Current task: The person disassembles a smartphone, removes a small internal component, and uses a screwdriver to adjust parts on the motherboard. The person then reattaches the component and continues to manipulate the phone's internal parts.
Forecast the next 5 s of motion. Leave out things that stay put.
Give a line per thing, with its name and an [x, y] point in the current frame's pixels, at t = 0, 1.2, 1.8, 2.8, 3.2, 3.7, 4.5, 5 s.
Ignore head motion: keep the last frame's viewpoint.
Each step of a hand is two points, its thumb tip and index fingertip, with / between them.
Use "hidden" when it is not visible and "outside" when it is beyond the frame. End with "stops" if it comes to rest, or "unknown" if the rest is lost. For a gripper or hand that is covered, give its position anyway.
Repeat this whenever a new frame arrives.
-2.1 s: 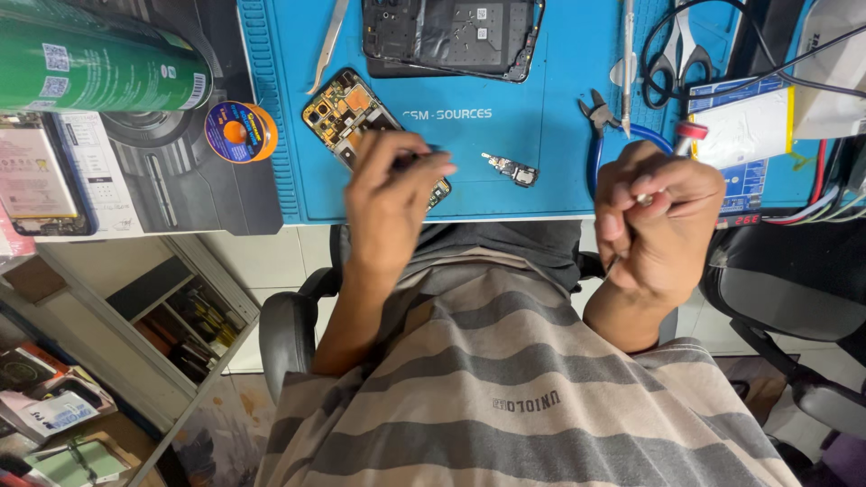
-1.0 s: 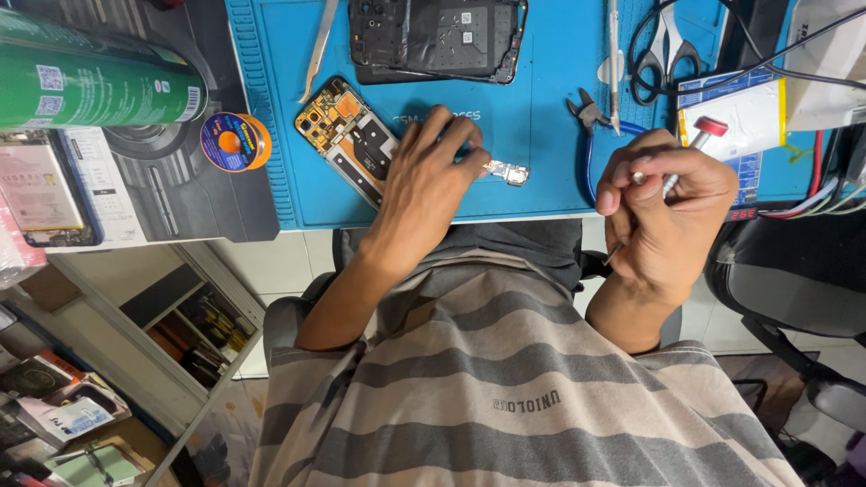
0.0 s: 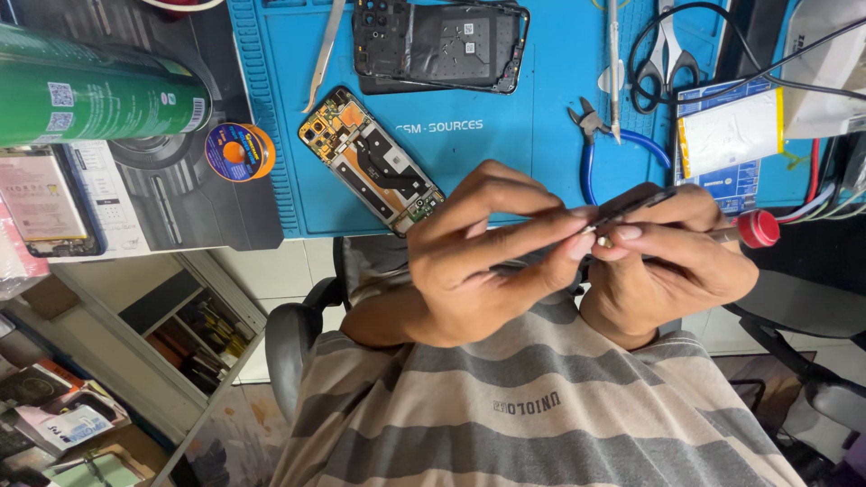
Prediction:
red-capped precision screwdriver: [724, 234] [730, 241] [729, 232] [726, 232] [723, 227] [709, 209] [704, 199] [725, 210]
black phone speaker module: [629, 210] [629, 194] [629, 202] [621, 210] [607, 209] [599, 204] [589, 200] [595, 208]
tiny round silver vibration motor: [602, 242] [608, 230] [604, 233] [597, 239] [592, 240] [589, 237] [582, 237] [586, 245]
left hand: [585, 238]/[581, 211] [603, 265]/[601, 215] [605, 268]/[602, 218] [595, 267]/[594, 225] [584, 258]/[579, 219] [586, 258]/[578, 207] [575, 259]/[569, 208] [577, 256]/[575, 220]
right hand: [594, 227]/[623, 225] [596, 226]/[627, 214] [597, 222]/[629, 217] [592, 230]/[619, 220] [587, 236]/[611, 220] [588, 231]/[604, 213] [584, 240]/[603, 216] [592, 246]/[614, 225]

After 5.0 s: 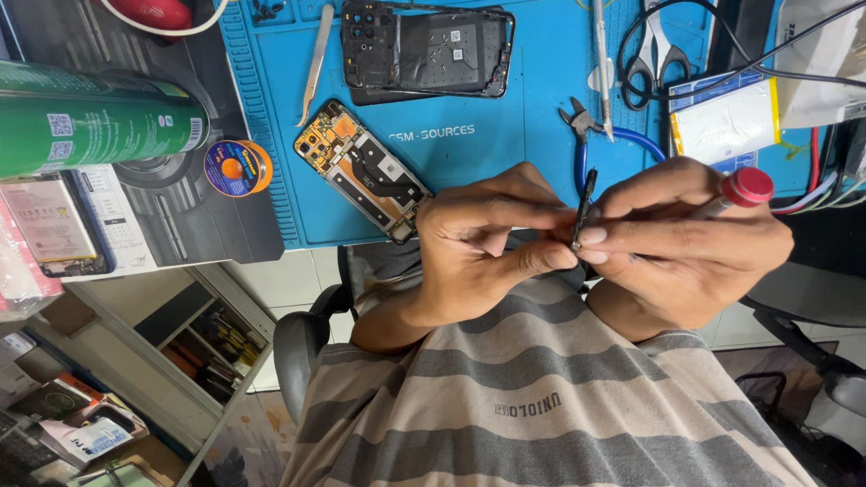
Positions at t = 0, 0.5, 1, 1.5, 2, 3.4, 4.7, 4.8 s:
red-capped precision screwdriver: [714, 206] [711, 205] [730, 228] [720, 290] [684, 309] [678, 291] [683, 257] [683, 257]
black phone speaker module: [583, 208] [591, 221] [596, 223] [587, 227] [566, 266] [548, 317] [558, 321] [558, 321]
left hand: [569, 256]/[564, 221] [575, 274]/[573, 229] [577, 273]/[576, 227] [568, 274]/[567, 233] [570, 281]/[566, 254] [574, 299]/[572, 278] [567, 297]/[564, 276] [565, 297]/[567, 278]
right hand: [583, 246]/[603, 224] [588, 259]/[606, 232] [595, 263]/[613, 244] [581, 274]/[595, 253] [559, 296]/[586, 269] [563, 280]/[591, 267] [579, 282]/[594, 262] [580, 283]/[594, 262]

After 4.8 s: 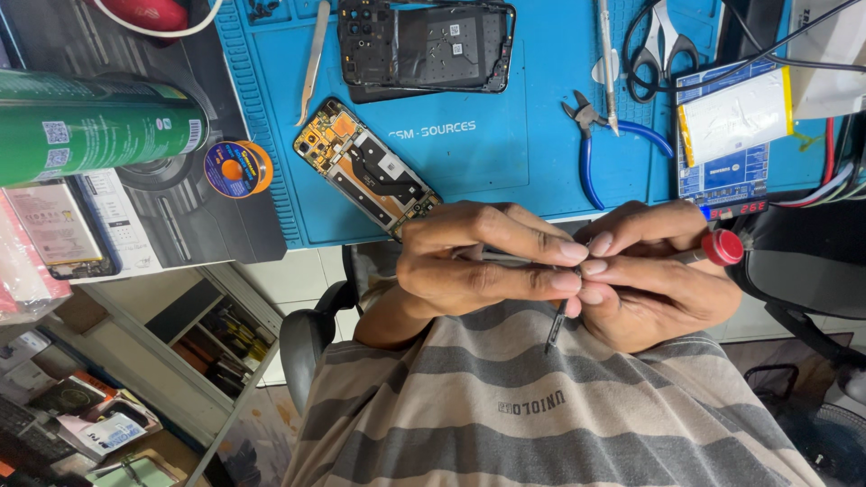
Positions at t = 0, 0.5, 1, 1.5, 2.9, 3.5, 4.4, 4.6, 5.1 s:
red-capped precision screwdriver: [687, 256] [686, 261] [671, 278] [674, 285] [697, 300] [701, 250] [699, 247] [698, 245] [708, 232]
black phone speaker module: [558, 322] [555, 319] [532, 274] [530, 276] [539, 303] [541, 280] [562, 233] [565, 227] [563, 225]
left hand: [565, 298]/[566, 280] [564, 294]/[560, 277] [553, 268]/[544, 242] [557, 265]/[549, 245] [559, 271]/[555, 263] [558, 300]/[550, 263] [561, 260]/[571, 178] [562, 258]/[575, 172] [562, 255]/[566, 169]
right hand: [581, 282]/[595, 260] [587, 284]/[596, 265] [551, 286]/[580, 262] [563, 285]/[582, 262] [565, 274]/[583, 268] [606, 301]/[591, 266] [572, 275]/[591, 246] [571, 258]/[589, 233] [574, 260]/[589, 237]

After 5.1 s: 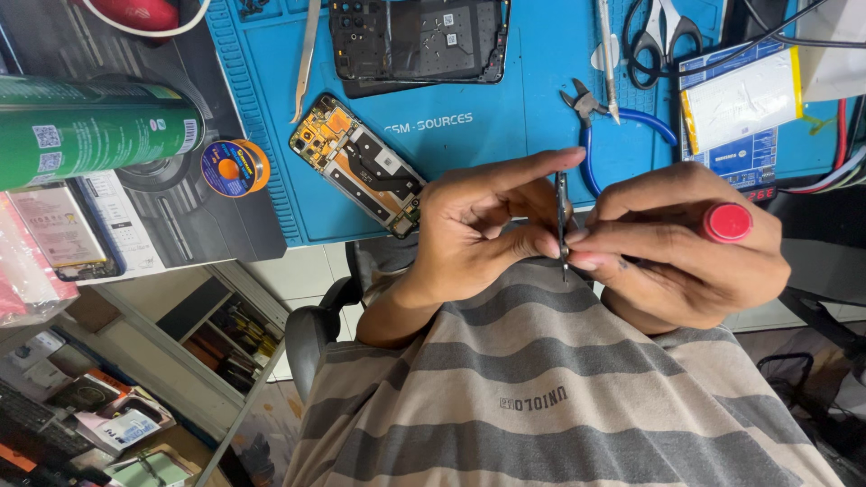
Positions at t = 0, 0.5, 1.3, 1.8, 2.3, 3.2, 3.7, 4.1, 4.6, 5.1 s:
red-capped precision screwdriver: [712, 226] [707, 229] [704, 234] [711, 234] [706, 243] [700, 241] [708, 243] [698, 239] [710, 248] [712, 234]
black phone speaker module: [562, 221] [556, 232] [556, 247] [561, 248] [557, 246] [554, 250] [556, 256] [552, 263] [560, 272] [560, 281]
left hand: [561, 250]/[563, 163] [561, 259]/[557, 173] [561, 280]/[558, 193] [562, 294]/[563, 193] [568, 298]/[560, 189] [564, 304]/[557, 203] [563, 303]/[561, 214] [559, 295]/[554, 224] [564, 301]/[566, 236] [562, 281]/[561, 258]
right hand: [573, 256]/[588, 233] [567, 258]/[586, 233] [566, 278]/[585, 248] [572, 280]/[587, 255] [574, 282]/[590, 254] [577, 285]/[596, 253] [578, 283]/[592, 259] [563, 284]/[583, 267] [580, 288]/[591, 264] [579, 288]/[590, 258]

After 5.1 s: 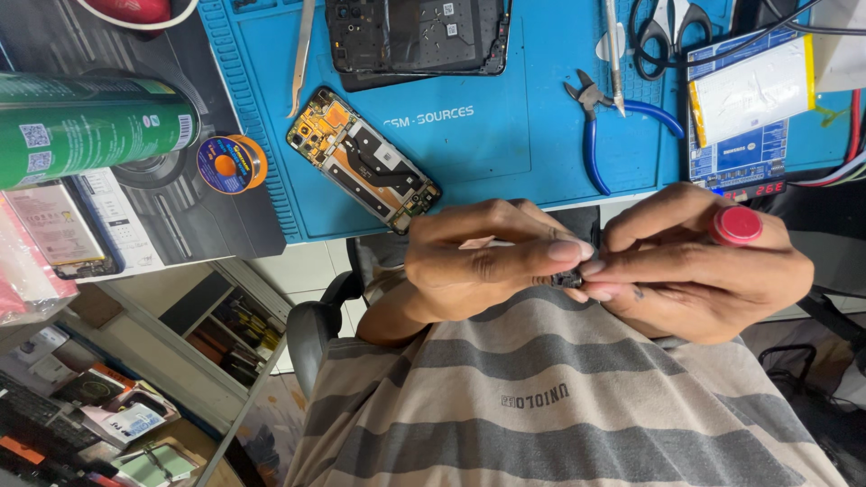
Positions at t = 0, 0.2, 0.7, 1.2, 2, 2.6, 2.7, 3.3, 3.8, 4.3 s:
red-capped precision screwdriver: [723, 230] [720, 219] [710, 217] [716, 202] [696, 256] [704, 255] [704, 252] [700, 241] [709, 243] [714, 272]
black phone speaker module: [564, 279] [568, 283] [569, 292] [552, 282] [533, 274] [541, 263] [541, 265] [540, 276] [545, 271] [544, 268]
left hand: [567, 279]/[566, 256] [577, 286]/[573, 268] [558, 310]/[586, 324] [541, 312]/[530, 309] [477, 250]/[508, 238] [556, 293]/[520, 222] [553, 290]/[517, 225] [561, 298]/[529, 235] [552, 296]/[519, 227] [556, 293]/[527, 217]
right hand: [583, 285]/[596, 255] [591, 276]/[602, 247] [593, 271]/[605, 253] [603, 251]/[612, 224] [572, 297]/[581, 267] [575, 289]/[593, 258] [575, 290]/[594, 262] [570, 298]/[600, 272] [571, 298]/[593, 261] [569, 298]/[596, 271]

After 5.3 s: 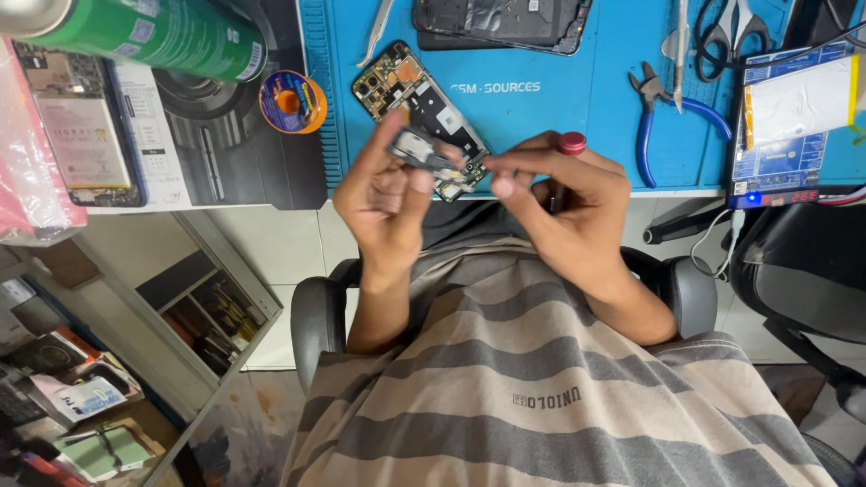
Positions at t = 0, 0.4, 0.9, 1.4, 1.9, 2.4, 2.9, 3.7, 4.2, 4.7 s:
red-capped precision screwdriver: [560, 187] [565, 205] [573, 221] [573, 217] [585, 214] [564, 192] [538, 170] [596, 162] [636, 133] [638, 135]
black phone speaker module: [426, 153] [491, 202] [504, 221] [492, 213] [495, 195] [441, 181] [452, 165] [550, 168] [566, 131] [566, 147]
opened smartphone with exposed motherboard: [419, 119] [419, 119] [419, 119] [419, 119] [419, 119] [419, 119] [419, 119] [424, 134] [476, 142] [505, 139]
left hand: [428, 173]/[395, 115] [494, 210]/[465, 177] [506, 226]/[473, 210] [505, 225]/[460, 195] [502, 198]/[461, 141] [471, 179]/[429, 133] [459, 169]/[446, 152] [402, 169]/[455, 71] [478, 186]/[502, 60] [511, 188]/[522, 81]
right hand: [498, 179]/[497, 161] [511, 215]/[510, 192] [517, 223]/[521, 200] [513, 221]/[515, 195] [525, 188]/[526, 175] [500, 182]/[502, 150] [485, 167]/[474, 153] [562, 140]/[569, 157] [569, 128]/[581, 96] [564, 135]/[579, 117]

